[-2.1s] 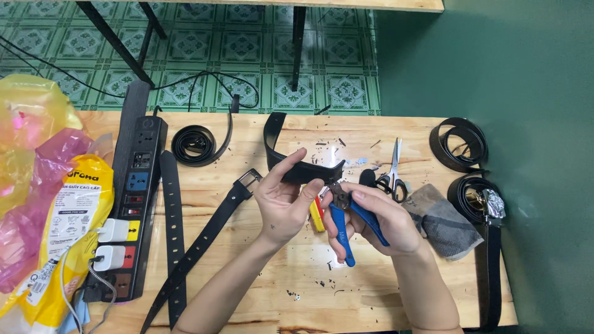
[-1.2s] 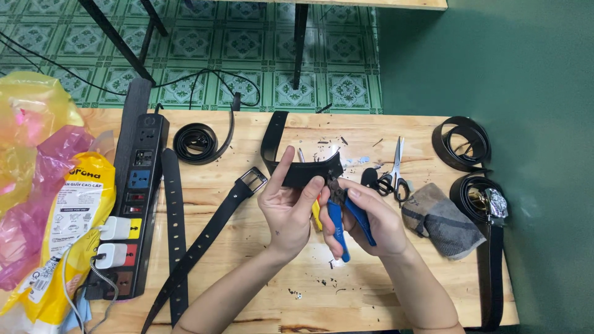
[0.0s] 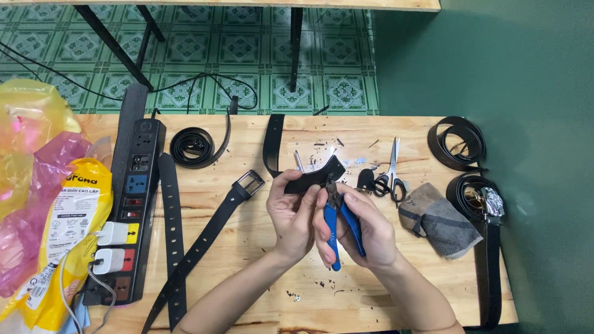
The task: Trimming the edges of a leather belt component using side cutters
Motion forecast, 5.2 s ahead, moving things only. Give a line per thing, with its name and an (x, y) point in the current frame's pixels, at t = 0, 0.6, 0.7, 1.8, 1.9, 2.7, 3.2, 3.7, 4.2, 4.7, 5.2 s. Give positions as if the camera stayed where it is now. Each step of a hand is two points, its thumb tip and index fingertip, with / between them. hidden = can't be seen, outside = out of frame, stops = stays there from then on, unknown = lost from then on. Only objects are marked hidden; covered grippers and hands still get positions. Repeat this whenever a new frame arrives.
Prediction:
left hand: (310, 189)/(296, 175) (310, 191)/(301, 177) (309, 192)/(301, 179) (312, 191)/(305, 174) (313, 189)/(305, 171) (307, 192)/(307, 173) (310, 195)/(309, 174) (308, 194)/(305, 172) (304, 188)/(303, 171) (304, 188)/(305, 169) (306, 189)/(308, 173)
right hand: (347, 197)/(313, 198) (340, 199)/(308, 197) (341, 199)/(308, 196) (341, 200)/(309, 195) (341, 198)/(309, 193) (343, 195)/(308, 186) (345, 195)/(314, 188) (343, 196)/(317, 193) (345, 195)/(311, 189) (343, 196)/(314, 193) (343, 195)/(318, 197)

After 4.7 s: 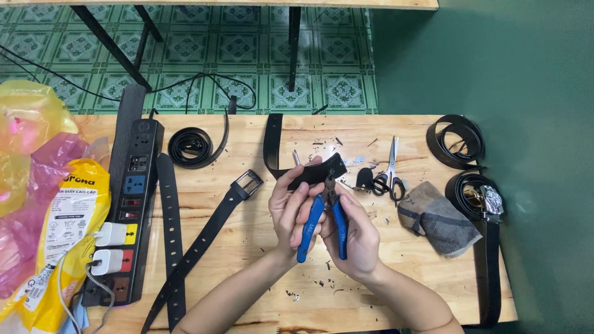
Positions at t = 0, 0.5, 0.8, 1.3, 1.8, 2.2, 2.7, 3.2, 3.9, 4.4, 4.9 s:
black leather belt strap: (303, 178) (306, 179) (306, 180) (305, 173) (299, 170) (296, 177) (299, 172) (300, 174) (295, 164) (295, 168) (294, 169)
blue-handled side cutters: (329, 203) (331, 202) (332, 203) (334, 203) (397, 182) (372, 183) (371, 176) (373, 178) (369, 180) (342, 207) (344, 208)
left hand: (302, 188)/(304, 169) (304, 189)/(306, 172) (303, 189)/(307, 172) (307, 184)/(303, 159) (309, 178)/(296, 150) (327, 191)/(300, 155) (341, 210)/(317, 154) (339, 205)/(322, 156) (319, 181)/(305, 142) (314, 182)/(300, 144) (320, 184)/(307, 143)
right hand: (342, 196)/(313, 192) (342, 194)/(316, 196) (341, 193)/(317, 199) (345, 195)/(316, 189) (418, 180)/(386, 161) (349, 193)/(350, 166) (346, 192)/(352, 165) (344, 190)/(355, 165) (369, 181)/(348, 168) (347, 199)/(313, 209) (349, 198)/(322, 214)

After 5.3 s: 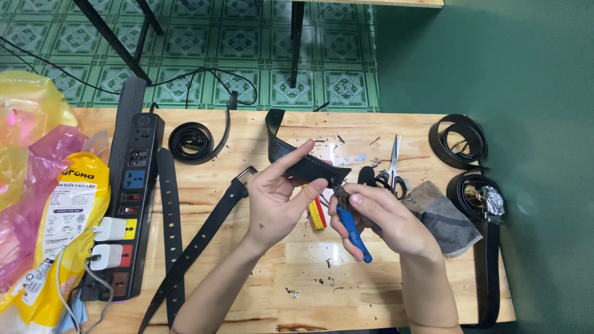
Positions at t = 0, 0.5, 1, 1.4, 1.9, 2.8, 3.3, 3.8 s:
black leather belt strap: (299, 167) (297, 164) (291, 158) (289, 156) (288, 157) (294, 165) stops
left hand: (326, 183)/(309, 142) (319, 178)/(300, 138) (321, 183)/(308, 147) (320, 183)/(315, 149) (315, 184)/(317, 155) (317, 182)/(304, 138) stops
right hand: (351, 194)/(330, 219) (352, 198)/(324, 215) (352, 196)/(321, 207) (350, 196)/(318, 206) (348, 197)/(320, 207) (353, 203)/(332, 224) (351, 200)/(322, 213) (348, 204)/(323, 224)

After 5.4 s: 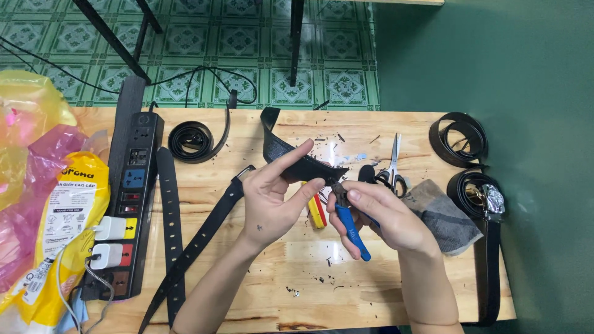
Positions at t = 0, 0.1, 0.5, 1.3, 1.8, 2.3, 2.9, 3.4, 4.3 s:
right hand: (349, 193)/(324, 210) (348, 193)/(325, 210) (349, 195)/(331, 223) (349, 197)/(320, 211) (352, 196)/(324, 210) (344, 189)/(321, 206) (342, 204)/(322, 222) (348, 195)/(317, 204) (346, 196)/(323, 213)

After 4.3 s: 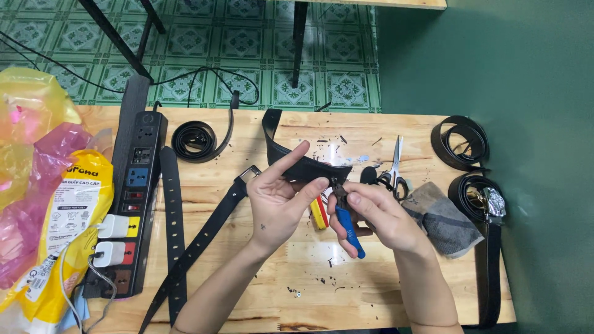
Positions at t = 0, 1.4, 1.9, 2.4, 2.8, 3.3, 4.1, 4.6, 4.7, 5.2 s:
black leather belt strap: (301, 168) (295, 159) (297, 159) (296, 159) (297, 159) (297, 161) (294, 154) (295, 156) (297, 158) (298, 160)
left hand: (324, 184)/(305, 145) (323, 183)/(314, 159) (333, 196)/(322, 162) (327, 189)/(317, 159) (329, 186)/(322, 163) (327, 187)/(326, 167) (326, 182)/(321, 157) (326, 184)/(320, 158) (327, 186)/(322, 161) (328, 187)/(325, 167)
right hand: (349, 197)/(326, 213) (347, 204)/(320, 220) (346, 202)/(321, 214) (356, 205)/(329, 221) (357, 193)/(325, 207) (355, 193)/(328, 209) (353, 202)/(335, 235) (361, 197)/(337, 221) (359, 195)/(331, 213) (357, 195)/(324, 206)

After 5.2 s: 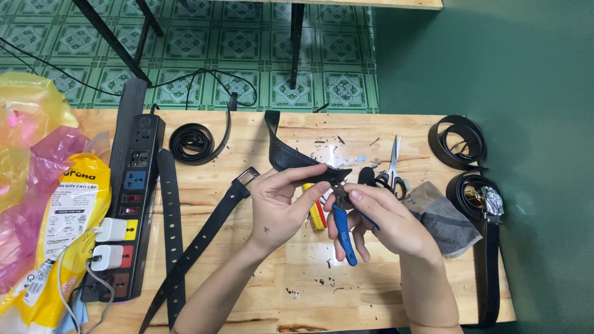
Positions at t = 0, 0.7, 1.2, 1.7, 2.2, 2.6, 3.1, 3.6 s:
black leather belt strap: (295, 161) (296, 161) (296, 160) (294, 158) (296, 158) (302, 159) stops
blue-handled side cutters: (345, 206) (348, 209) (344, 216) (359, 204) (404, 195) (407, 191) (403, 187) (388, 172)
left hand: (325, 187)/(322, 167) (326, 189)/(322, 168) (330, 191)/(323, 165) (327, 187)/(320, 162) (329, 190)/(321, 163) (335, 197)/(328, 166) (345, 195)/(348, 185) (341, 193)/(338, 175)
right hand: (354, 195)/(321, 206) (352, 195)/(325, 215) (349, 201)/(334, 229) (357, 206)/(339, 202) (381, 197)/(374, 178) (347, 205)/(375, 176) (363, 184)/(377, 174) (366, 184)/(369, 165)

